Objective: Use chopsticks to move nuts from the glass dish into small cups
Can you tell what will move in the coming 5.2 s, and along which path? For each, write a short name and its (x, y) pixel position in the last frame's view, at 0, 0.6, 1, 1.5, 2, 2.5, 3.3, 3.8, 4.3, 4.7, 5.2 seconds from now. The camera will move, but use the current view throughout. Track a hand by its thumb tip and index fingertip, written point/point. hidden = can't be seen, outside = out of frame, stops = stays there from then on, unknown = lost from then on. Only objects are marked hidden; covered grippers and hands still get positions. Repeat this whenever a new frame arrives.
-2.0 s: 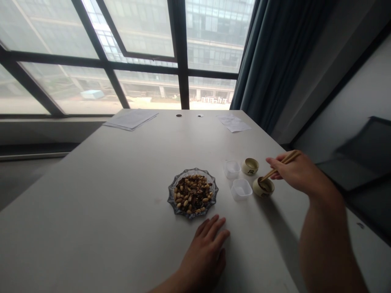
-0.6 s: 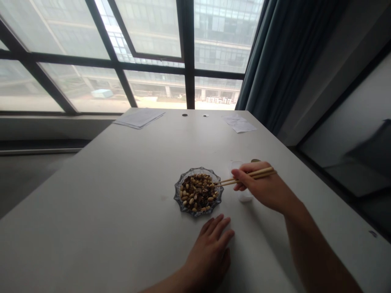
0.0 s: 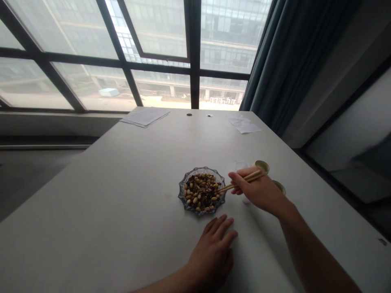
pair of wooden chopsticks: (242, 181) (329, 175) (299, 171) (246, 187) (243, 192) (240, 190) (239, 193) (236, 193) (274, 182) (301, 175) (312, 169)
right hand: (226, 175)/(231, 186) (305, 163)/(306, 175) (282, 162)/(286, 170) (230, 181)/(237, 197) (226, 188)/(235, 202) (223, 187)/(232, 200) (224, 191)/(234, 202) (221, 188)/(236, 202) unknown

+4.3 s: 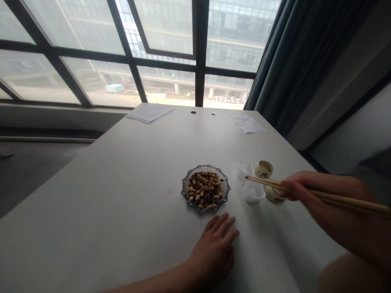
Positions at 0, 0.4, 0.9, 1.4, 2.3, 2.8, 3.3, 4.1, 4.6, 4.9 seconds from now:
pair of wooden chopsticks: (279, 182) (308, 176) (320, 171) (245, 184) (265, 184) (307, 174) (312, 172) (242, 183) (238, 185) (238, 185)
small dark nut: hidden hidden hidden hidden (221, 178) (276, 184) hidden hidden hidden hidden

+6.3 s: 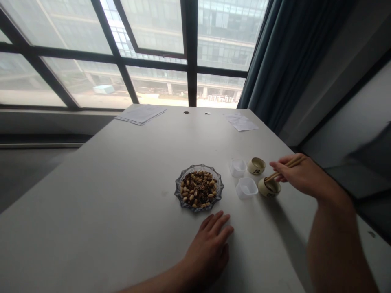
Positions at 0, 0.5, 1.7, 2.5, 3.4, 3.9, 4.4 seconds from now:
pair of wooden chopsticks: (285, 169) (286, 172) (238, 181) (294, 170) (241, 186) (232, 187) (235, 185)
right hand: (269, 164)/(273, 169) (265, 162)/(264, 170) (224, 174)/(227, 185) (277, 162)/(279, 169) (225, 182)/(230, 194) (219, 185)/(223, 194) (220, 183)/(225, 192)

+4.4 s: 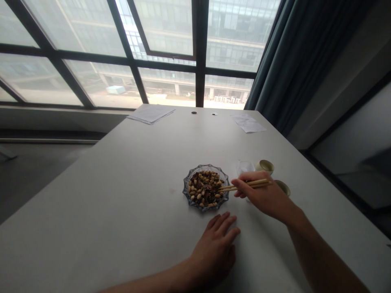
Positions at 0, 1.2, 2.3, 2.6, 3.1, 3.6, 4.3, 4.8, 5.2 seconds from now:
pair of wooden chopsticks: (245, 186) (257, 187) (248, 186) (252, 187) (241, 189) stops
right hand: (231, 182)/(235, 192) (240, 182)/(244, 194) (234, 182)/(238, 194) (235, 183)/(241, 196) (229, 185)/(238, 199) (229, 181)/(238, 198) (228, 184)/(233, 197) (229, 183)/(238, 198) (228, 184)/(233, 197)

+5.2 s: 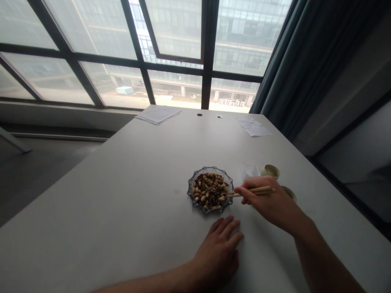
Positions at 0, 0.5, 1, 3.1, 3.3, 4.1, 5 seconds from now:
pair of wooden chopsticks: (250, 192) (251, 192) (359, 193) (330, 190) (331, 188) (331, 180) (249, 193)
right hand: (235, 188)/(240, 200) (235, 185)/(244, 202) (325, 180)/(329, 192) (306, 175)/(302, 184) unknown

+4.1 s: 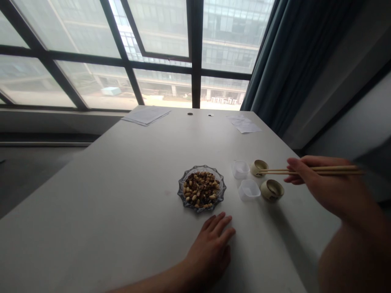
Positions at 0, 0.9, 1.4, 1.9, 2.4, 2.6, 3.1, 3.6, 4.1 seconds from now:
pair of wooden chopsticks: (309, 171) (235, 190) (237, 188) (315, 177) (287, 172) (303, 170) (231, 196) (229, 197) (227, 198)
right hand: (285, 160)/(286, 169) (220, 186)/(225, 196) (222, 183)/(229, 196) (289, 166)/(291, 172) (271, 165)/(276, 175) (283, 161)/(285, 169) (217, 190)/(224, 206) (216, 192)/(224, 207) (214, 193)/(223, 208)

